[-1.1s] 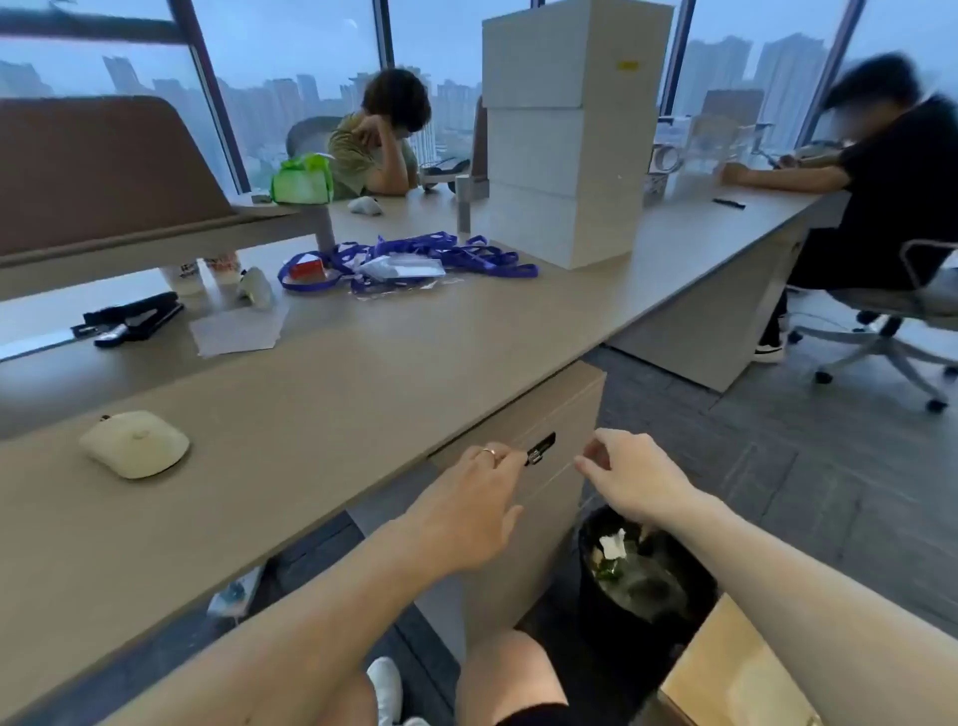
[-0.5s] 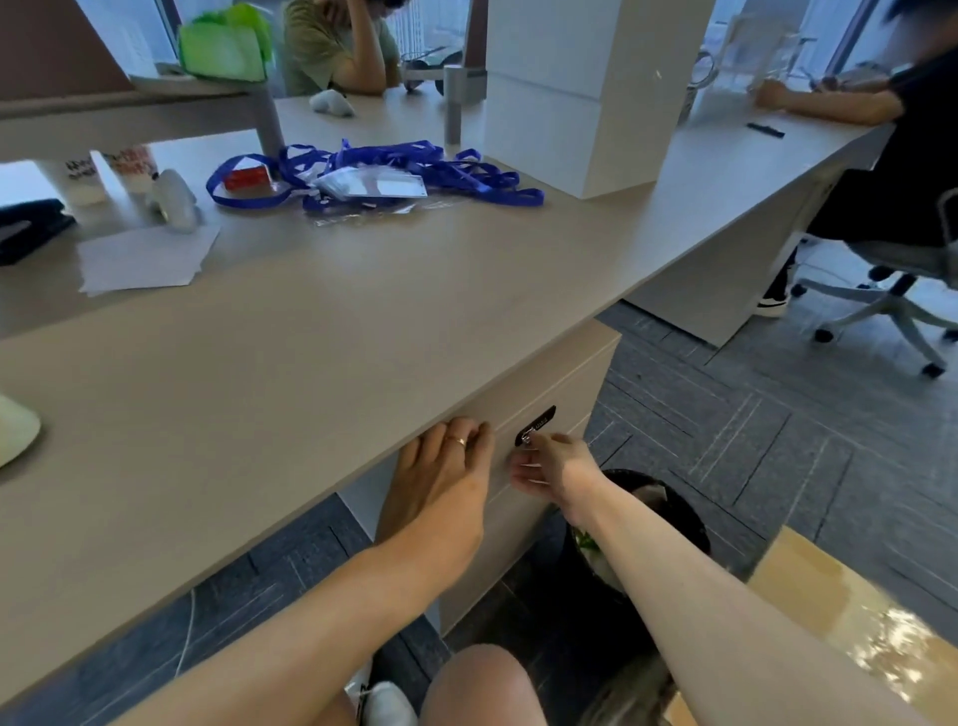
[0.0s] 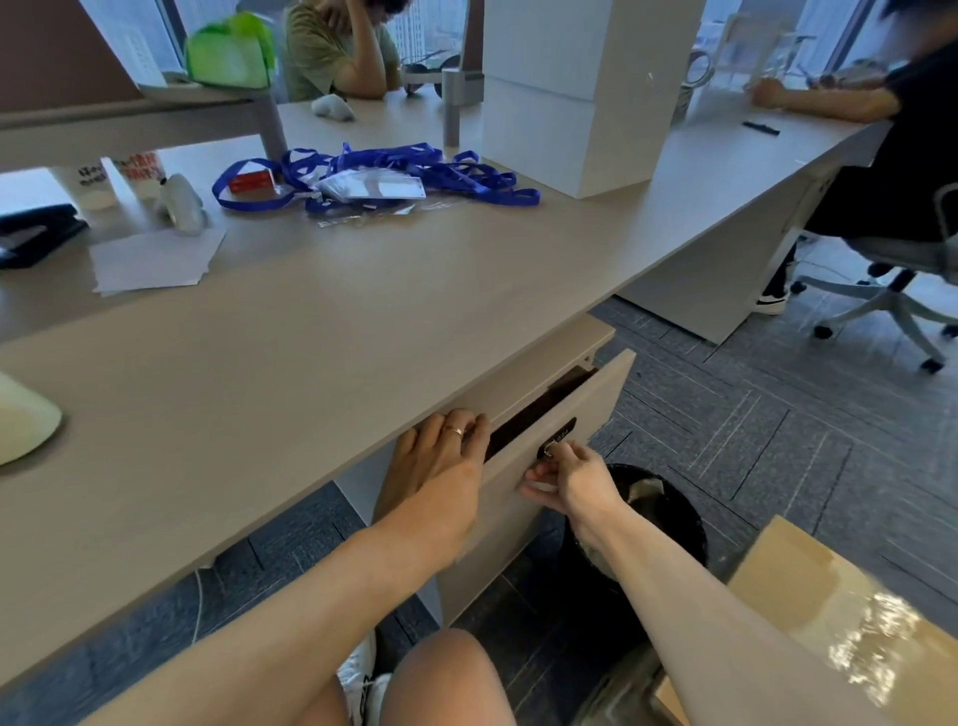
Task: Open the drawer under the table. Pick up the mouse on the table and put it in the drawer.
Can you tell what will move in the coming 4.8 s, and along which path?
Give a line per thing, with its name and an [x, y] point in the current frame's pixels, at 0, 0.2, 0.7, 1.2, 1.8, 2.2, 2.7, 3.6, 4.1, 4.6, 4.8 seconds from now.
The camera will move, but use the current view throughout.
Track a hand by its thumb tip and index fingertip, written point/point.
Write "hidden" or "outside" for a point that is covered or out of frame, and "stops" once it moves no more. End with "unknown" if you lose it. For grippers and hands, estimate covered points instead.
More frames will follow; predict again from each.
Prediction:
light wooden drawer with black lock: [551, 439] [586, 483] [639, 542] [608, 526] stops
white computer mouse: [22, 418] [22, 418] [22, 418] [22, 418] [22, 418] [22, 418] outside [661, 380] [599, 435] [546, 462] [543, 465]
left hand: [457, 488]/[486, 404] [504, 471]/[488, 405] [554, 555]/[488, 423] [522, 491]/[515, 409] outside outside outside [525, 568]/[519, 453] [536, 541]/[469, 399] [543, 531]/[472, 396] [544, 534]/[477, 395]
right hand: [551, 445]/[537, 450] [606, 489]/[583, 487] [683, 552]/[655, 549] [751, 476]/[745, 482] [26, 389]/[95, 311] outside outside [654, 397]/[665, 340] [600, 450]/[606, 391] [562, 491]/[557, 446] [566, 498]/[558, 451]

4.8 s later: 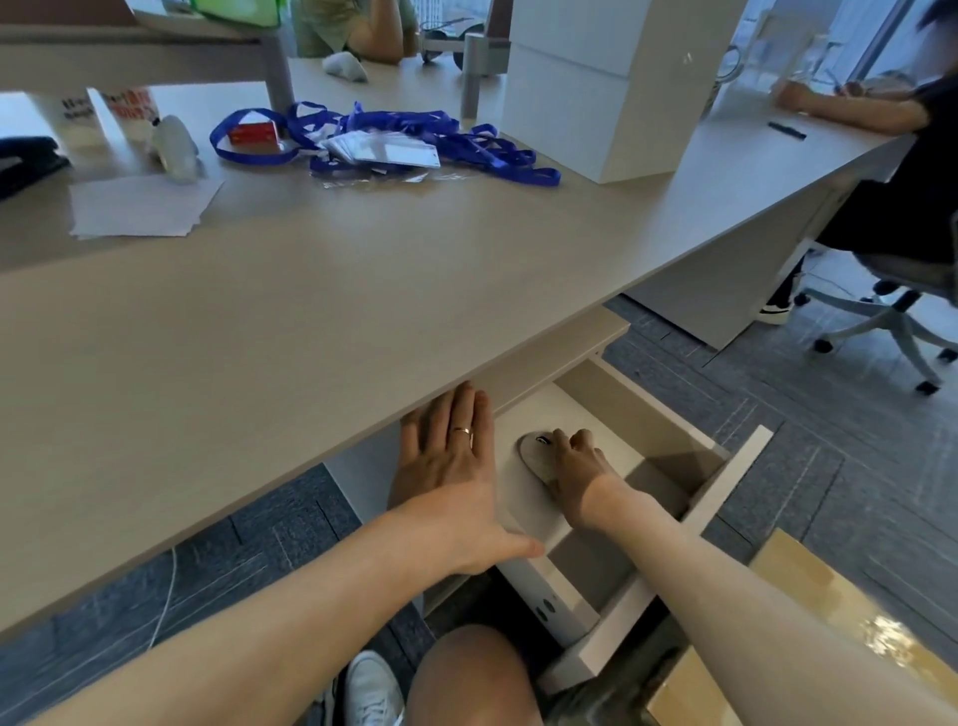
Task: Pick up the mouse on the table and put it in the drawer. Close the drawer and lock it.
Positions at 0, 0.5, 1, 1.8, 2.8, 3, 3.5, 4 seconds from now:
light wooden drawer with black lock: [614, 527] [614, 527] [614, 527] [617, 521] [546, 417] [538, 410] stops
white computer mouse: [545, 460] [546, 459] [569, 490] [569, 490] hidden hidden hidden hidden
left hand: [545, 533]/[483, 380] [544, 537]/[481, 381] [544, 546]/[481, 389] [578, 532]/[485, 396] [472, 462]/[488, 407] [446, 455]/[486, 405] [444, 452]/[488, 401] [436, 463]/[484, 408]
right hand: [564, 495]/[559, 445] [547, 482]/[552, 426] [704, 477]/[773, 474] [682, 470]/[669, 470] [554, 405]/[559, 397] [536, 409]/[552, 396] [527, 409]/[546, 392] [520, 417]/[554, 402]

